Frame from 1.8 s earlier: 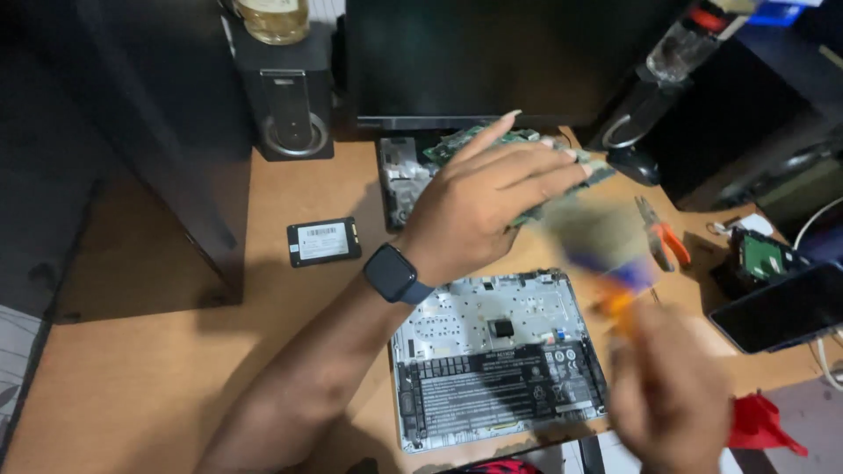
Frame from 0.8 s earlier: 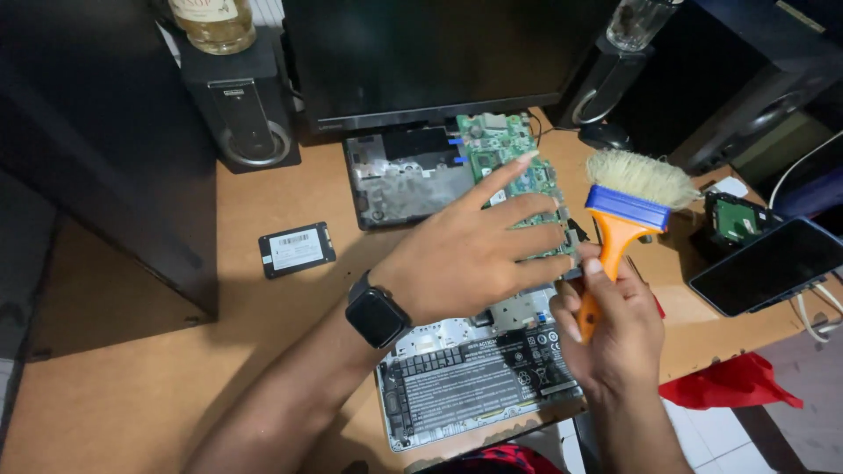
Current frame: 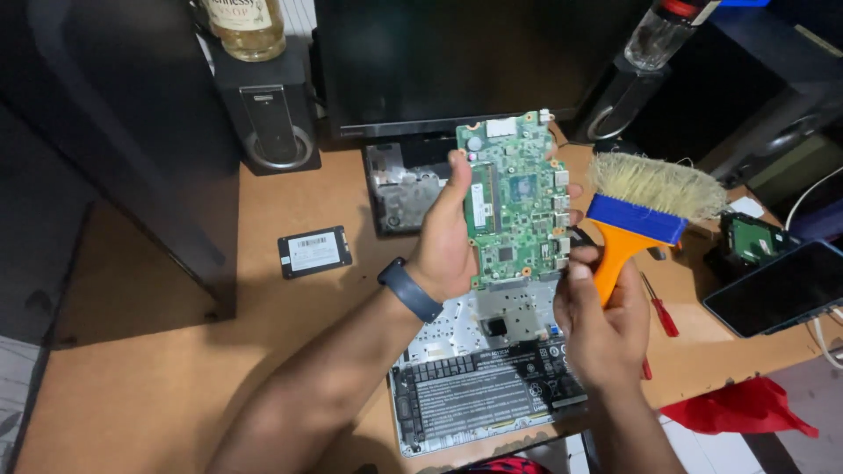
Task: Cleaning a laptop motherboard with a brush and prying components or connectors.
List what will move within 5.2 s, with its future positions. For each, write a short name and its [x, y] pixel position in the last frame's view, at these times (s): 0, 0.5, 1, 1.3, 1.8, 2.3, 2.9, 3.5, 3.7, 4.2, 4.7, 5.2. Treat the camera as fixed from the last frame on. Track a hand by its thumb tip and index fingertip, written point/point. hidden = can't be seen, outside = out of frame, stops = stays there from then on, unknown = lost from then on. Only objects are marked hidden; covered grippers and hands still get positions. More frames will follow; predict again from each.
green laptop motherboard: [515, 200] [502, 190] [529, 216] [528, 212] [525, 213] [526, 212] [518, 201] [517, 202] [514, 189] [512, 200] [536, 215] [569, 245]
orange-handled brush with blue band: [634, 233] [787, 298] [620, 314] [631, 288] [631, 256] [738, 187] [663, 240] [654, 227] [589, 282] [576, 274] [730, 334] [622, 376]
left hand: [455, 153]/[554, 152] [444, 148]/[541, 147] [494, 169]/[577, 186] [485, 161]/[573, 176] [479, 159]/[574, 177] [479, 159]/[576, 182] [468, 153]/[494, 142] [474, 159]/[559, 160] [467, 164]/[507, 150] [470, 160]/[555, 153] [469, 160]/[597, 164] [529, 212]/[504, 250]
right hand: [580, 265]/[576, 260] [819, 303]/[794, 263] [614, 328]/[617, 323] [633, 301]/[606, 290] [654, 277]/[628, 269] [730, 197]/[762, 238] [704, 263]/[683, 253] [677, 297]/[686, 245] [639, 306]/[623, 268] [625, 302]/[610, 286] [827, 388]/[756, 364] [680, 375]/[644, 424]

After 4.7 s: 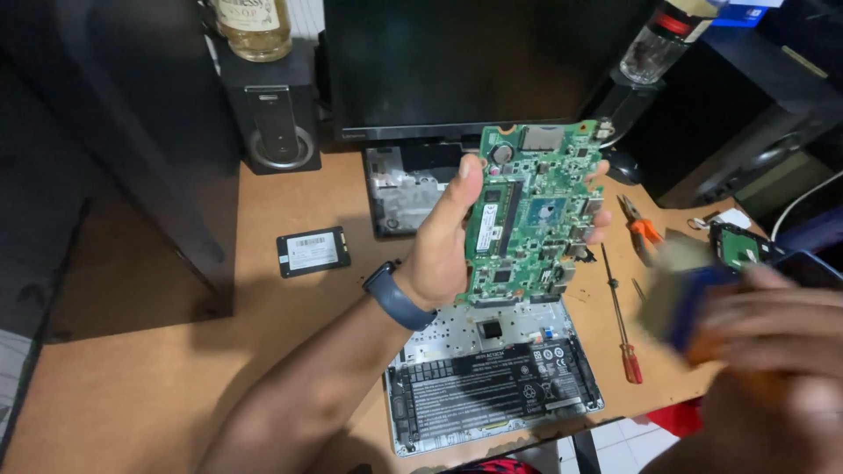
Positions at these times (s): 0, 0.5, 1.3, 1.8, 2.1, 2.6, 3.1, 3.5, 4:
green laptop motherboard: [535, 213] [566, 243] [568, 247] [571, 250] [567, 248] [562, 241] stops
orange-handled brush with blue band: [718, 329] [619, 364] [611, 358] [609, 358] [608, 356] [610, 354] [603, 348] [594, 343] [604, 346]
left hand: [473, 159]/[594, 166] [529, 210]/[503, 248] [538, 216]/[530, 263] [539, 218]/[512, 261] [538, 218]/[508, 257] [533, 211]/[505, 253] [530, 209]/[503, 249] [524, 203]/[492, 243] [528, 206]/[492, 242]
right hand: [808, 379]/[742, 358] [674, 360]/[639, 410] [652, 351]/[620, 406] [650, 353]/[623, 410] [645, 355]/[617, 406] [651, 347]/[619, 401] [640, 350]/[602, 391] [631, 346]/[599, 385] [639, 350]/[609, 388]

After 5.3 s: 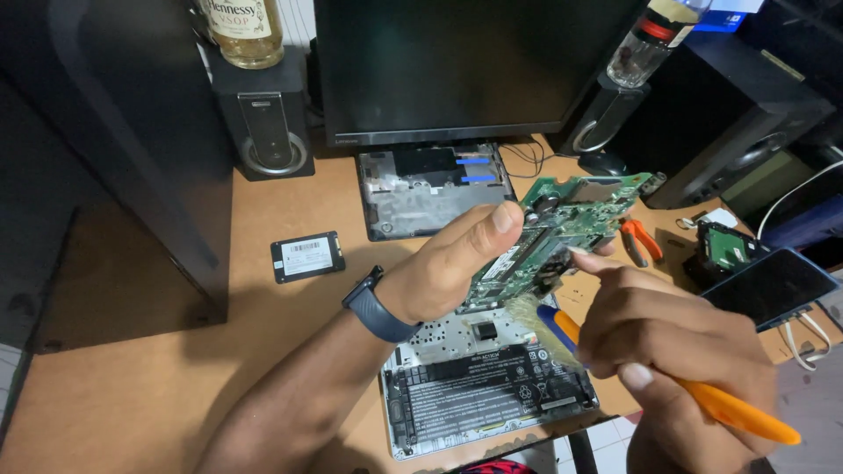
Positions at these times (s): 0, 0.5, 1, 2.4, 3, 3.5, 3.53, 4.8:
orange-handled brush with blue band: [595, 346] [586, 346] [599, 351] [602, 355] [610, 352] [602, 347] [602, 347] [617, 362]
left hand: [513, 209]/[490, 245] [519, 212]/[495, 251] [517, 207]/[484, 243] [518, 224]/[601, 225] [517, 221]/[564, 246] [521, 225]/[601, 219] [521, 224]/[600, 219] [513, 233]/[600, 215]
right hand: [629, 348]/[595, 389] [621, 350]/[589, 388] [637, 348]/[600, 385] [641, 357]/[598, 379] [658, 355]/[609, 375] [633, 351]/[592, 375] [631, 352]/[591, 374] [671, 364]/[620, 384]

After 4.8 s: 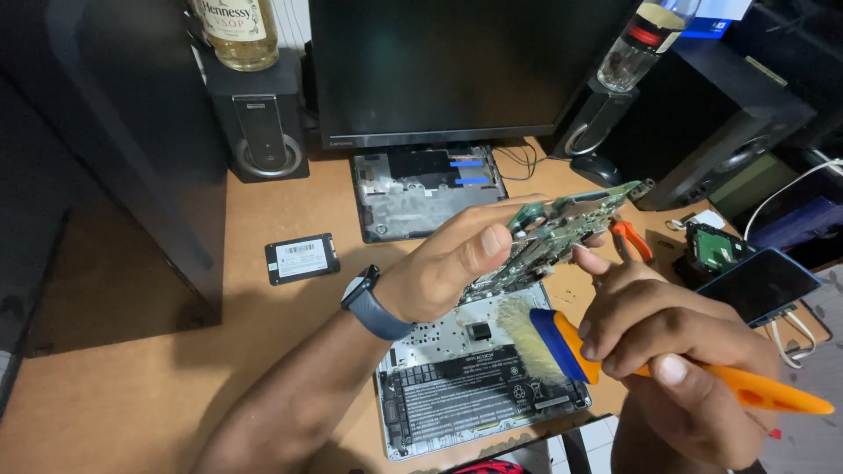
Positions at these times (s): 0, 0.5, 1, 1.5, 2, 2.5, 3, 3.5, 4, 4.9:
orange-handled brush with blue band: [609, 358] [605, 351] [604, 345] [591, 350] [590, 347] [587, 356] [577, 355] [585, 355] [577, 354] [574, 356]
left hand: [506, 233]/[591, 215] [514, 236]/[595, 227] [522, 238]/[590, 224] [530, 240]/[594, 257] [526, 237]/[595, 245] [524, 236]/[600, 240] [524, 233]/[597, 236] [526, 234]/[598, 234] [523, 235]/[598, 236] [531, 237]/[600, 219]
right hand: [660, 359]/[612, 381] [630, 347]/[591, 376] [630, 338]/[591, 364] [617, 343]/[578, 371] [615, 345]/[577, 372] [614, 362]/[571, 385] [602, 363]/[563, 386] [615, 358]/[572, 391] [605, 360]/[567, 387] [600, 359]/[558, 387]

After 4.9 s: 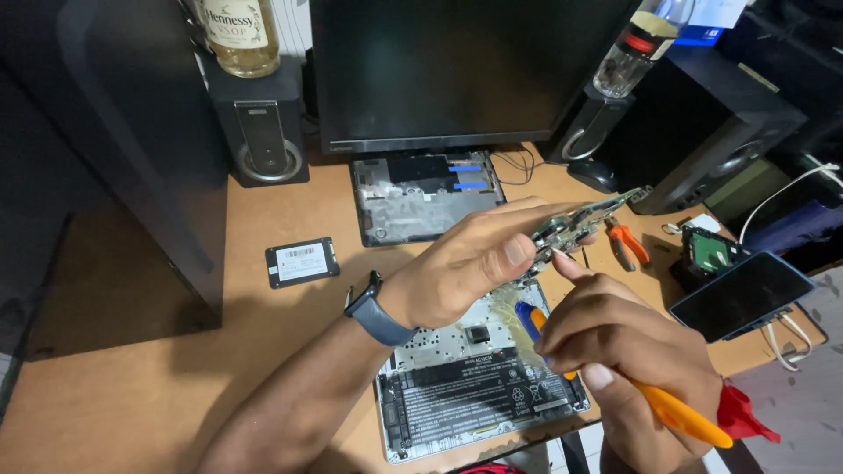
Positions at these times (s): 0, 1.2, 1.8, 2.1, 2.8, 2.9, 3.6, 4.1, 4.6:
green laptop motherboard: [558, 236] [571, 228] [565, 225] [566, 226] [579, 223] [579, 225] [576, 221] [573, 213] [547, 238]
orange-handled brush with blue band: [569, 353] [562, 352] [559, 353] [559, 353] [563, 351] [562, 354] [558, 347] [557, 344] [617, 377]
left hand: [527, 237]/[594, 220] [542, 255]/[596, 195] [532, 248]/[589, 189] [534, 252]/[590, 192] [549, 256]/[596, 186] [551, 256]/[595, 185] [546, 252]/[591, 182] [539, 246]/[588, 183] [501, 222]/[572, 225]
right hand: [594, 355]/[554, 384] [586, 356]/[541, 375] [578, 354]/[537, 376] [576, 356]/[535, 375] [586, 358]/[540, 373] [582, 355]/[540, 372] [579, 349]/[536, 366] [571, 347]/[533, 362] [581, 336]/[598, 236]

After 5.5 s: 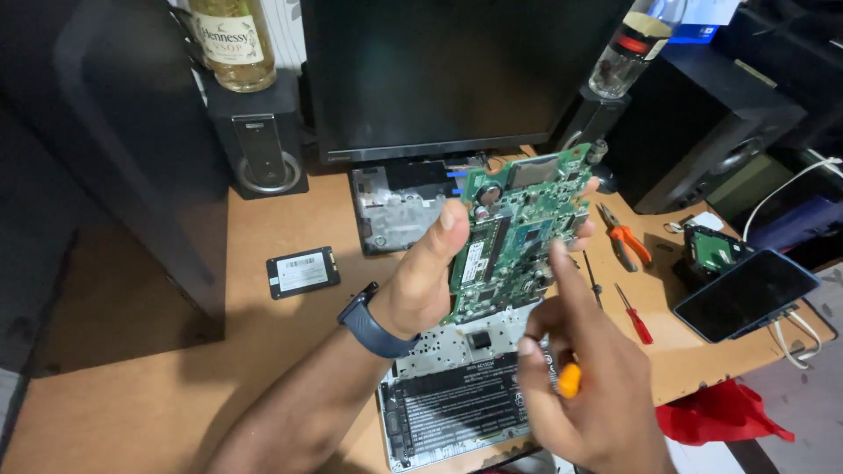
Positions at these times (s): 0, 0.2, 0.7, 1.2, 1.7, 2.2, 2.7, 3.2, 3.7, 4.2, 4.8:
green laptop motherboard: [516, 234] [518, 235] [512, 229] [481, 206] [475, 204] [480, 207] [361, 132] [386, 152] [438, 201] [399, 299] [454, 311]
orange-handled brush with blue band: [566, 375] [542, 391] [624, 414] [603, 258] [578, 272] [684, 250] [615, 290] [666, 323] [649, 261] [643, 254] [639, 254]
left hand: [446, 227]/[463, 195] [446, 223]/[468, 195] [440, 202]/[508, 173] [424, 163]/[530, 154] [426, 161]/[521, 148] [420, 156]/[529, 151] [276, 118]/[360, 65] [348, 126]/[390, 109] [423, 196]/[443, 177] [397, 306]/[402, 295] [445, 319]/[411, 343]
right hand: [531, 346]/[550, 249] [515, 352]/[515, 277] [571, 361]/[538, 310] [639, 349]/[609, 287] [635, 356]/[590, 304] [698, 302]/[710, 285] [634, 313]/[620, 293] [678, 361]/[670, 338] [654, 292]/[649, 265] [633, 298]/[634, 276] [646, 275]/[639, 268]

